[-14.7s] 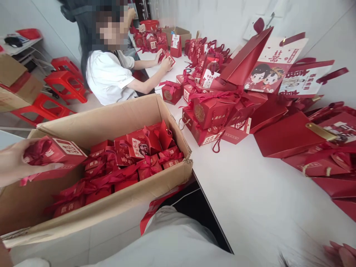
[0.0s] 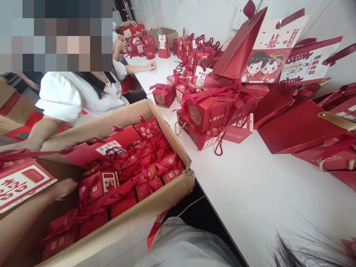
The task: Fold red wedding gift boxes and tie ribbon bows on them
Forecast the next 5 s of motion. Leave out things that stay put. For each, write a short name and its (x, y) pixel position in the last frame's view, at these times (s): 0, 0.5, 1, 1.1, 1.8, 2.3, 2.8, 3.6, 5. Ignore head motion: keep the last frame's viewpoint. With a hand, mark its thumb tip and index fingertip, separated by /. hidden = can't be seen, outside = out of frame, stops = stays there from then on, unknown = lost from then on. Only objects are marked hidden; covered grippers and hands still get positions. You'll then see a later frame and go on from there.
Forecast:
small red gift box with ribbon bow: hidden hidden outside outside outside outside outside (344, 184) (330, 176)

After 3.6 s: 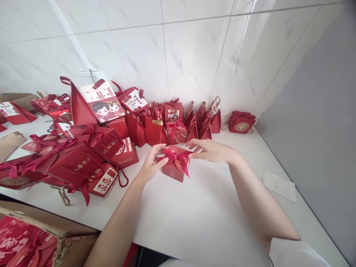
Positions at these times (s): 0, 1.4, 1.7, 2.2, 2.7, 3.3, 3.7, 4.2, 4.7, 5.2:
small red gift box with ribbon bow: (176, 162) (173, 162) (171, 162) (172, 165) (171, 167) (169, 166) (167, 165) (167, 169) stops
left hand: (168, 158)/(166, 147) (172, 160)/(167, 148) (172, 162)/(169, 149) (173, 163)/(170, 150) (171, 163)/(168, 164) (169, 163)/(166, 162) (160, 164)/(160, 162) (162, 166)/(161, 166) (163, 163)/(158, 171) (163, 161)/(157, 171)
right hand: (190, 156)/(186, 148) (165, 181)/(162, 187) (163, 181)/(163, 188) (160, 192)/(160, 201) (174, 178)/(183, 183) unknown

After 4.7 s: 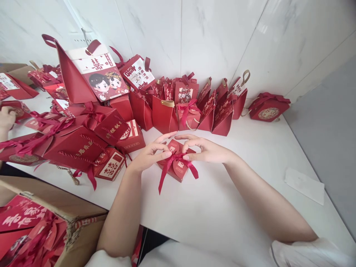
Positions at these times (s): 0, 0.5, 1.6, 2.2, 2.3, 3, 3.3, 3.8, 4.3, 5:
small red gift box with ribbon bow: (177, 160) (176, 160) (175, 156) (177, 153) (177, 153) (176, 154) (176, 154) (180, 161) (176, 162) (176, 149)
left hand: (173, 152)/(167, 161) (173, 150)/(165, 160) (167, 147)/(160, 158) (170, 144)/(165, 159) (174, 149)/(163, 160) (177, 153)/(165, 159) (178, 154)/(166, 159) (181, 158)/(168, 161) (176, 155)/(170, 161) (170, 139)/(170, 148)
right hand: (184, 158)/(185, 158) (182, 155)/(187, 160) (185, 149)/(187, 157) (167, 166)/(165, 166) (167, 168)/(168, 173) (164, 173)/(166, 176) (164, 179)/(168, 185) (159, 190)/(165, 196) (173, 161)/(179, 164) (172, 164)/(184, 175)

